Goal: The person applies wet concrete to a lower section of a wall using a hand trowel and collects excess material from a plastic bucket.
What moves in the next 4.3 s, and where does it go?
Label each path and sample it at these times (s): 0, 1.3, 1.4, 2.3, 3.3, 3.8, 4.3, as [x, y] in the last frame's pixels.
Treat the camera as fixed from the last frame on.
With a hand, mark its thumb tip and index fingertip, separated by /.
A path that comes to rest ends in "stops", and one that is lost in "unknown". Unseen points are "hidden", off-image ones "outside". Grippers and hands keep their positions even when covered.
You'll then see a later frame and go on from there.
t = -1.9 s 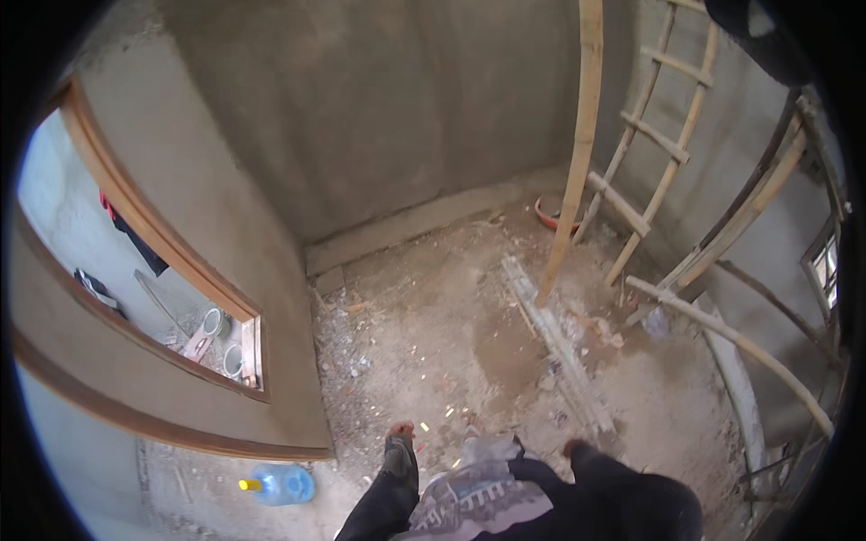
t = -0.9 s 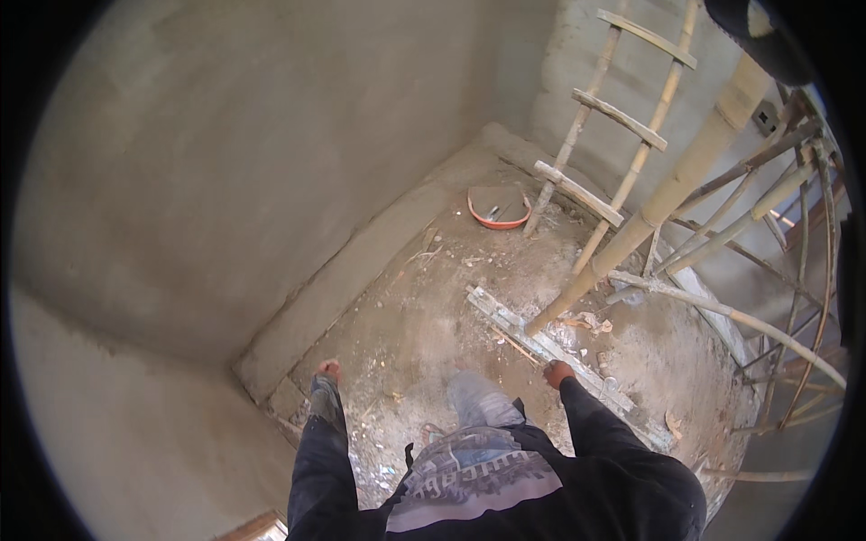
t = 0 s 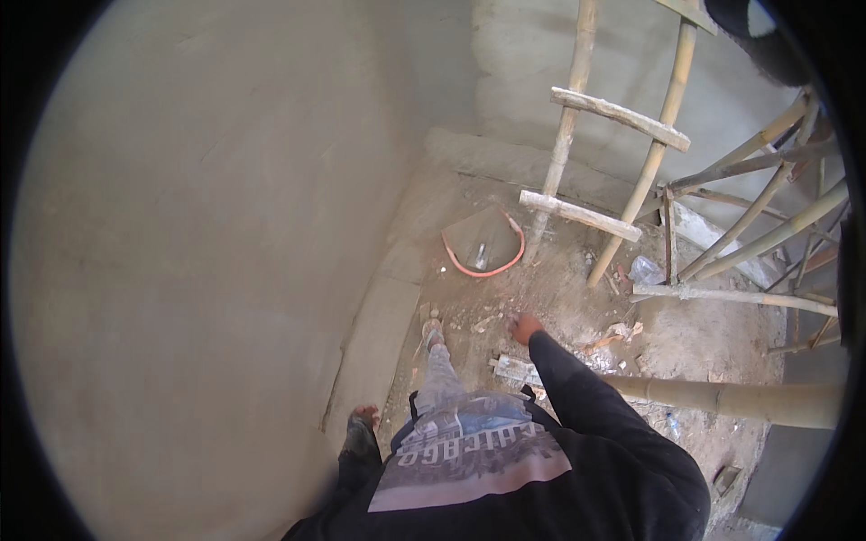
metal hand trowel: [482, 252] [485, 250] [485, 255] [566, 240] [560, 226] [559, 210] [526, 203]
left hand: [364, 404]/[370, 403] [471, 220]/[471, 217] [468, 215]/[469, 211] [453, 182]/[450, 176] [396, 134]/[404, 120] [474, 236]/[484, 230] [474, 239]/[478, 231]
right hand: [510, 327]/[516, 326] [481, 251]/[489, 252] [479, 253]/[488, 253] [565, 231]/[561, 235] [561, 215]/[564, 223] [551, 203]/[552, 211] [517, 201]/[522, 206]

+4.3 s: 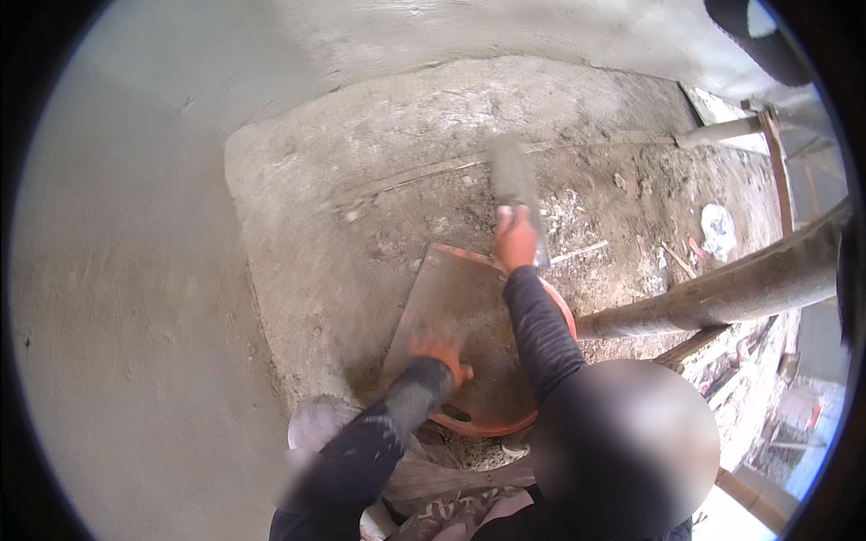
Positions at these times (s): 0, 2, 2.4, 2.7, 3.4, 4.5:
orange plastic scoop bucket: [476, 338] [425, 372] [443, 366] [451, 353] [437, 378] [438, 352]
metal hand trowel: [516, 196] [310, 241] [308, 308] [382, 310] [298, 306] [353, 264]
left hand: [466, 371]/[458, 335] [534, 454]/[541, 438] [545, 454]/[553, 437] [559, 446]/[568, 423] [511, 464]/[519, 445] [484, 464]/[492, 444]
right hand: [507, 211]/[517, 215] [299, 264]/[301, 254] [327, 309]/[320, 307] [400, 304]/[391, 296] [316, 297]/[316, 293] [332, 258]/[347, 236]

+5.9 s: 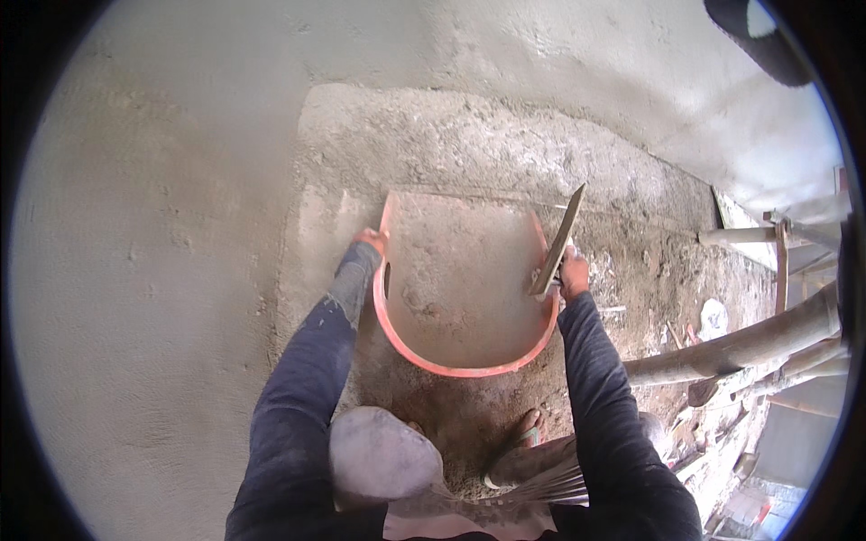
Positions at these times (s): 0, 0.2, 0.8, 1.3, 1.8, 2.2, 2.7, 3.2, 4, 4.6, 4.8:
metal hand trowel: [559, 243] [562, 225] [445, 205] [353, 219] [351, 205] [385, 192] [425, 288] [348, 221] [360, 187] [440, 193] [494, 208]
left hand: [387, 230]/[377, 236] [356, 256]/[339, 244] [114, 506]/[84, 490] [127, 473]/[77, 480] [100, 432]/[57, 441] [108, 434]/[72, 441] [104, 435]/[71, 438] [96, 429]/[59, 437] unknown
right hand: [569, 242]/[559, 256] [569, 224]/[580, 237] [444, 201]/[455, 213] [341, 210]/[356, 221] [352, 177]/[357, 191] [414, 197]/[411, 221] [444, 279]/[438, 291] [344, 205]/[355, 211] [373, 160]/[371, 170] [437, 213]/[452, 218] [502, 232]/[508, 221]

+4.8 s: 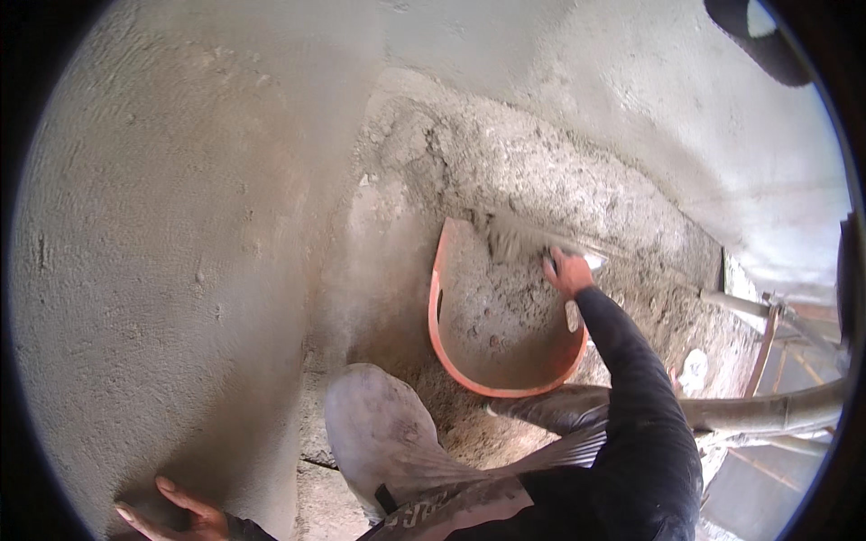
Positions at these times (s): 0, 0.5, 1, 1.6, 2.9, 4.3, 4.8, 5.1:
orange plastic scoop bucket: [506, 308] [506, 308] [506, 308] [506, 308] [506, 308] [477, 301] stops
metal hand trowel: [544, 241] [554, 252] [549, 200] [534, 223] [587, 215] [443, 180] [487, 237] [604, 233]
right hand: [546, 266]/[553, 255] [569, 270]/[571, 262] [545, 211]/[555, 209] [548, 248]/[545, 238] [584, 217]/[588, 211] [455, 195]/[452, 186] [504, 246]/[507, 245] [605, 224]/[605, 223]

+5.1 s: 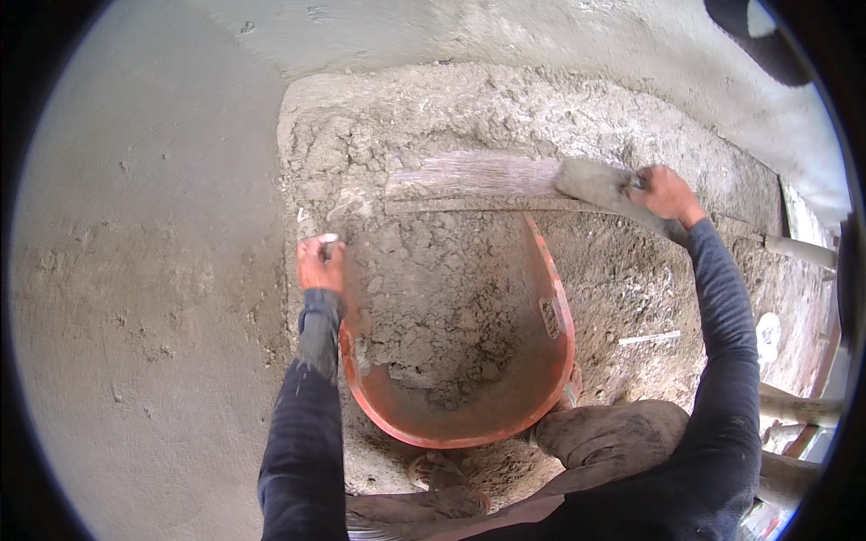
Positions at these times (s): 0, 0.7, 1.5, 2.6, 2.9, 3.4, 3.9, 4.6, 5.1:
metal hand trowel: [620, 196] [551, 165] [617, 170] [619, 177] [540, 130] [522, 165] [600, 160] [431, 171] [542, 137]
left hand: [353, 257]/[344, 247] [357, 402]/[371, 401] [360, 406]/[375, 402] [344, 378]/[358, 373] [346, 380]/[353, 376] [343, 378]/[360, 371] [348, 382]/[362, 375] [348, 376]/[360, 372] [352, 370]/[363, 368]
right hand: [617, 183]/[620, 180] [538, 139]/[553, 137] [608, 173]/[613, 165] [615, 169]/[621, 167] [512, 115]/[535, 128] [522, 181]/[535, 180] [595, 167]/[607, 160] [425, 186]/[443, 182] [555, 150]/[569, 143]

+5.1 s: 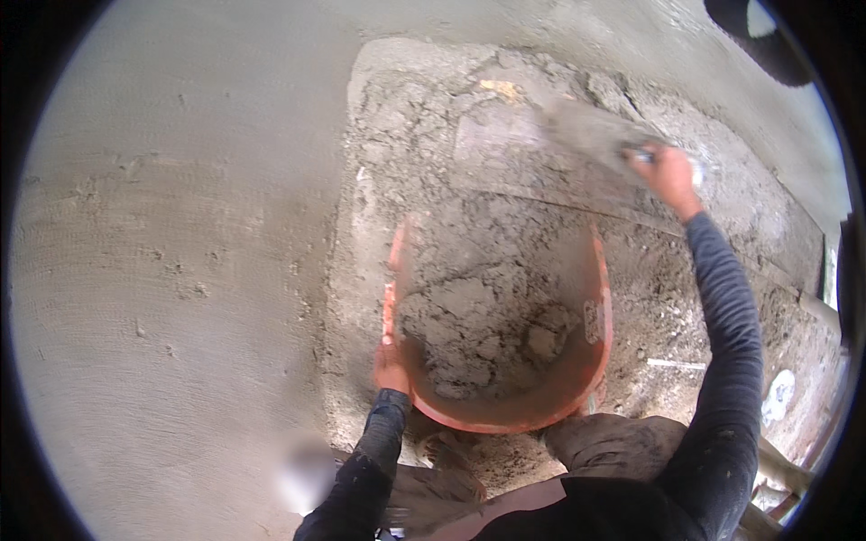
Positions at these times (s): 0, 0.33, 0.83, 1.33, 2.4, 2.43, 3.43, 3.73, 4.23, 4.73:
metal hand trowel: [616, 142] [559, 168] [495, 186] [541, 93] [576, 138] [563, 136] [501, 264] [541, 151] [469, 122] [546, 179]
left hand: [386, 336]/[397, 337] [386, 335]/[396, 336] [388, 336]/[399, 339] [388, 341]/[392, 342] [387, 335]/[394, 340] [387, 335]/[394, 339] [382, 331]/[386, 320] [393, 327]/[402, 321] [395, 324]/[399, 321] [401, 299]/[405, 289]
right hand: [627, 158]/[641, 154] [573, 173]/[577, 169] [519, 201]/[528, 188] [538, 90]/[542, 83] [585, 138]/[590, 133] [563, 132]/[566, 126] [529, 281]/[525, 261] [542, 145]/[555, 146] [457, 95]/[480, 97] [567, 208]/[567, 184]

